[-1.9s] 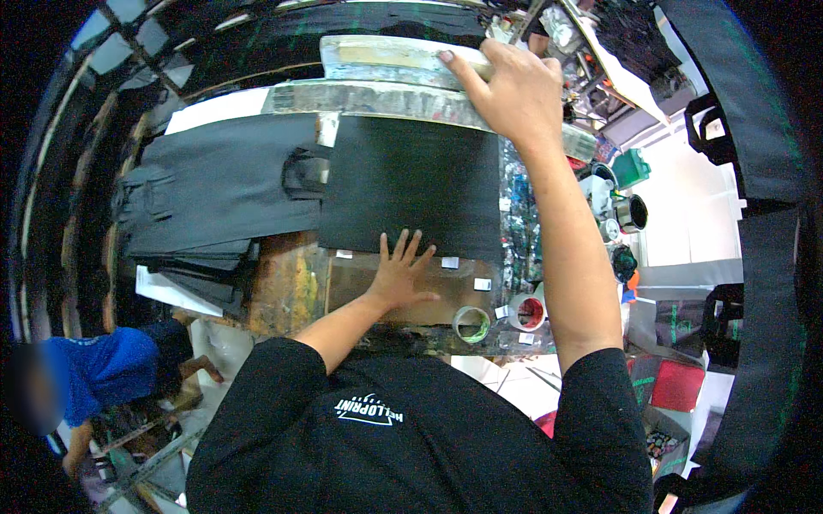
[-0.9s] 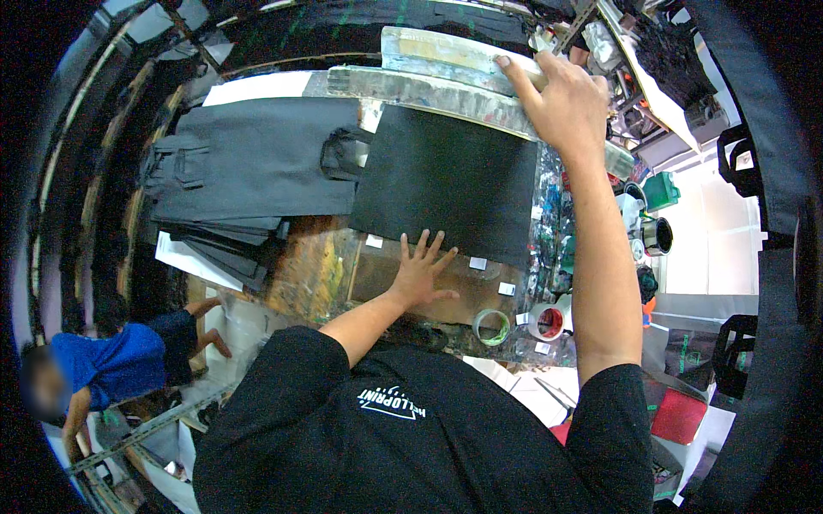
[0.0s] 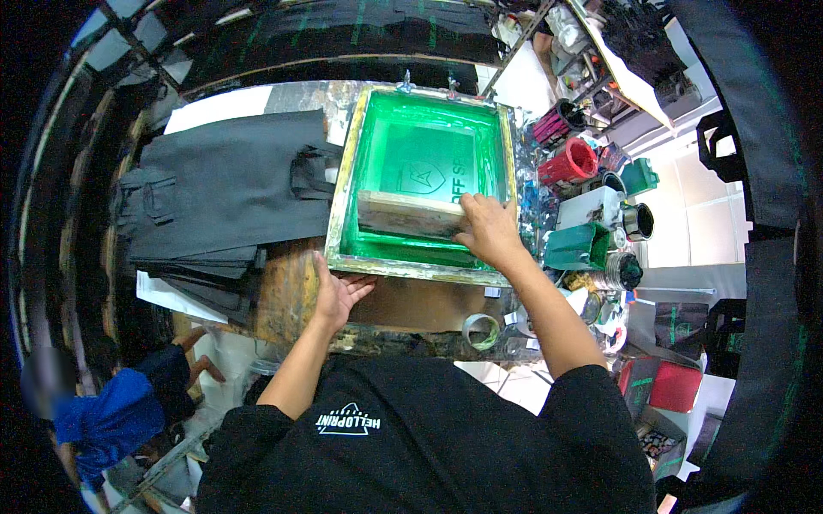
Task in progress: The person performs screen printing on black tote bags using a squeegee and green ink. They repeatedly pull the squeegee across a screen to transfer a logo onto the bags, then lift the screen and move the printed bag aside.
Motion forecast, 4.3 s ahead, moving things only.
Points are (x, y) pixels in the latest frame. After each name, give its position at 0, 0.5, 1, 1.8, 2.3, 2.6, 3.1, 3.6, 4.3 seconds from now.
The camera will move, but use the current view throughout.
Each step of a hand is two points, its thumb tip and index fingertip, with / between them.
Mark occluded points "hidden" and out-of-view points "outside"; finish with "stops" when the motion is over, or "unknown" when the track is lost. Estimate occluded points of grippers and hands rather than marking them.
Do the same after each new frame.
wooden squeegee: (431, 216) (424, 207) (428, 118) (424, 117) (416, 202) (410, 258) (411, 265) (421, 237) (462, 71)
screen printing frame with green mesh: (424, 177) (423, 180) (424, 191) (425, 183) (425, 183) (425, 183) (425, 183) (428, 174) (443, 121)
black tote bag: (315, 173) (315, 173) (315, 173) (315, 173) (315, 173) (315, 173) (315, 173) (315, 173) (417, 198)
left hand: (313, 252)/(353, 254) (320, 253)/(347, 258) (323, 263)/(349, 274) (414, 120)/(392, 110) (406, 209)/(384, 195) (399, 264)/(377, 249) (348, 283)/(324, 251) (340, 265)/(308, 228) (350, 248)/(322, 236)
right hand: (457, 240)/(462, 207) (453, 227)/(451, 198) (449, 135)/(451, 109) (447, 135)/(445, 113) (448, 207)/(443, 196) (442, 259)/(438, 247) (433, 281)/(430, 261) (444, 253)/(451, 222) (463, 68)/(503, 68)

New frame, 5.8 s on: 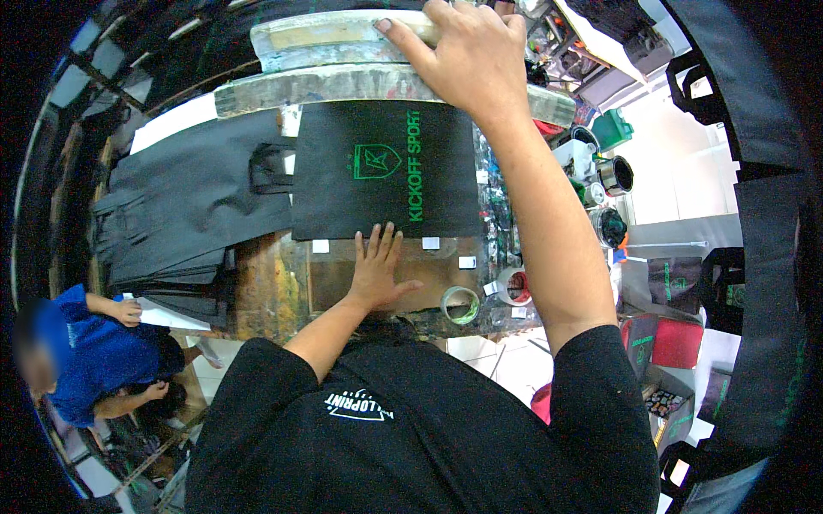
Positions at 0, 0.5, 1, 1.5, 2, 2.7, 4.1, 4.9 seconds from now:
wooden squeegee: (383, 39) (386, 38) (381, 157) (381, 247) (381, 249) stops
screen printing frame with green mesh: (392, 87) (394, 86) (386, 117) (387, 166) (383, 167) (380, 170) (383, 172) (384, 179)
black tote bag: (383, 170) (382, 167) (275, 164) stops
left hand: (420, 284)/(398, 231) (417, 282)/(397, 231) (289, 212)/(264, 169) (325, 281)/(301, 246) (314, 280)/(295, 251) (311, 285)/(293, 259) (313, 284)/(296, 245) (312, 295)/(292, 256)
right hand: (389, 24)/(439, 27) (383, 34)/(435, 29) (389, 168)/(414, 138) (412, 265)/(401, 242) (408, 267)/(399, 246) (408, 270)/(398, 249) (404, 285)/(398, 257) (465, 222)/(480, 210)

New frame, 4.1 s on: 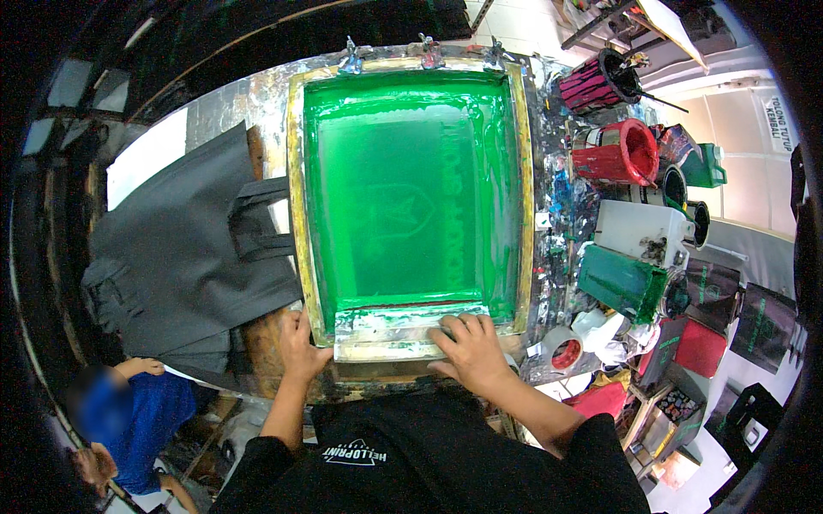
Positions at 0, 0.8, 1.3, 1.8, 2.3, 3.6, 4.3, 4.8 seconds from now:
left hand: (336, 341)/(310, 303) (336, 352)/(308, 310) (326, 350)/(304, 311) (291, 298)/(288, 274) (297, 295)/(298, 267) (297, 299)/(296, 272) stops
right hand: (440, 360)/(433, 333) (514, 274)/(533, 256) (517, 273)/(532, 259) (509, 272)/(531, 253) (516, 276)/(535, 255) (518, 277)/(534, 258) (513, 280)/(531, 261) (511, 278)/(532, 259)

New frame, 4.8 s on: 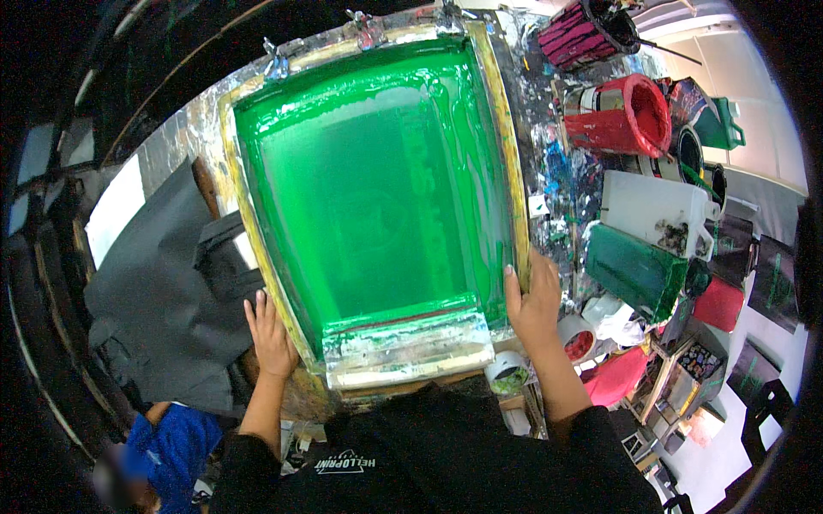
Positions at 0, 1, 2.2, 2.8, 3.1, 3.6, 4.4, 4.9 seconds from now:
wooden squeegee: (408, 350) (408, 350) (408, 350) (398, 327) (395, 312) (341, 73) (365, 177) (401, 325)
left hand: (284, 325)/(276, 298) (281, 314)/(275, 286) (284, 315)/(278, 288) (291, 310)/(283, 282) (288, 305)/(284, 281) (299, 130)/(256, 90) (336, 198)/(294, 200) (380, 334)/(345, 336)
right hand: (509, 273)/(531, 248) (509, 262)/(528, 241) (496, 278)/(527, 246) (438, 329)/(419, 313) (445, 309)/(425, 293) (400, 74)/(378, 57) (409, 169)/(397, 158) (438, 311)/(428, 302)

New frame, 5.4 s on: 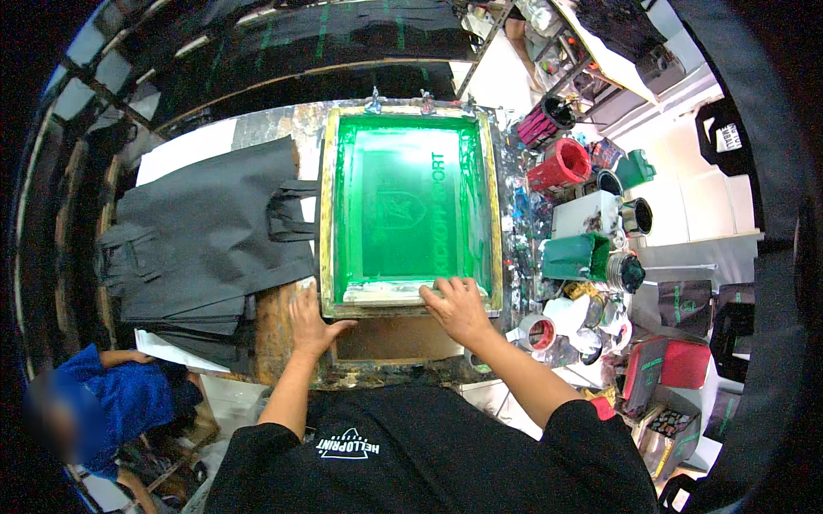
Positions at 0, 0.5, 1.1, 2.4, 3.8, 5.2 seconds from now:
wooden squeegee: (411, 293) (416, 288) (441, 76) (416, 68) (415, 84) (416, 72)
screen printing frame with green mesh: (410, 208) (410, 203) (427, 123) (398, 102) (414, 128) (419, 117)
black tote bag: (293, 211) (293, 211) (412, 210) (202, 293) (214, 504) hidden
black tote bag: (210, 225) (210, 225) (210, 225) (210, 225) (235, 234) (406, 217)
left hand: (352, 321)/(320, 283) (341, 322)/(303, 284) (342, 271)/(304, 256) (132, 322)/(116, 332) (340, 243)/(329, 244) (459, 330)/(439, 277)
right hand: (432, 307)/(423, 288) (435, 308)/(432, 278) (427, 73)/(474, 65) (443, 78)/(490, 68) (419, 87)/(467, 76) (421, 85)/(477, 74)

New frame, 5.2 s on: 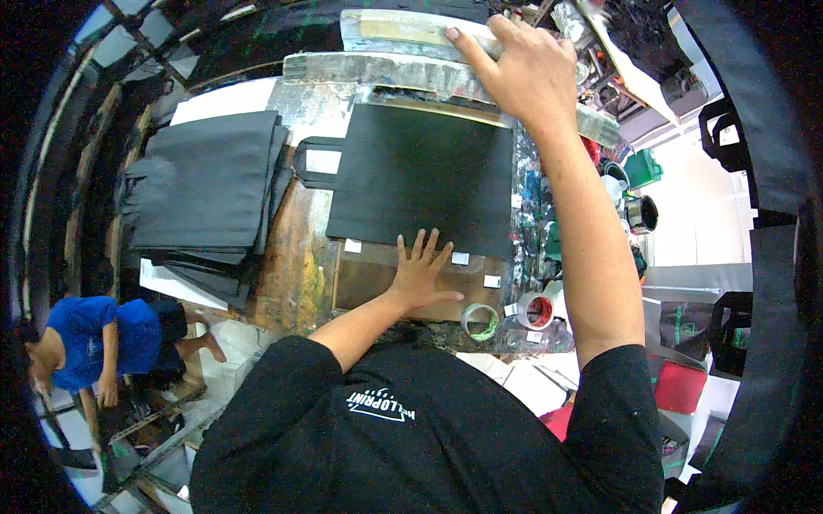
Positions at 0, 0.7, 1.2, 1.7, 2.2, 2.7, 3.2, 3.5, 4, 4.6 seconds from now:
wooden squeegee: (447, 33) (427, 211) (423, 214) (432, 107) (437, 106) (433, 118) (420, 213) (415, 239) (419, 251) (432, 206)
screen printing frame with green mesh: (447, 80) (427, 166) (425, 170) (427, 180) (428, 174) (428, 174) (428, 174) (428, 174) (428, 174) (436, 152)
black tote bag: (424, 180) (317, 157) stops
left hand: (461, 295)/(448, 240) (312, 237)/(350, 241) (313, 236)/(347, 244) (316, 246)/(346, 260) (400, 140)/(381, 125) (417, 122)/(395, 114) (407, 220)/(384, 210) (402, 245)/(380, 232) (347, 275)/(328, 242) (335, 224)/(307, 191)
right hand: (449, 39)/(497, 42) (450, 233)/(451, 203) (446, 227)/(441, 203) (448, 123)/(445, 97) (452, 110)/(448, 94) (449, 122)/(444, 113) (441, 218)/(439, 212) (439, 244)/(434, 235) (431, 268)/(432, 248) (430, 215)/(455, 190)

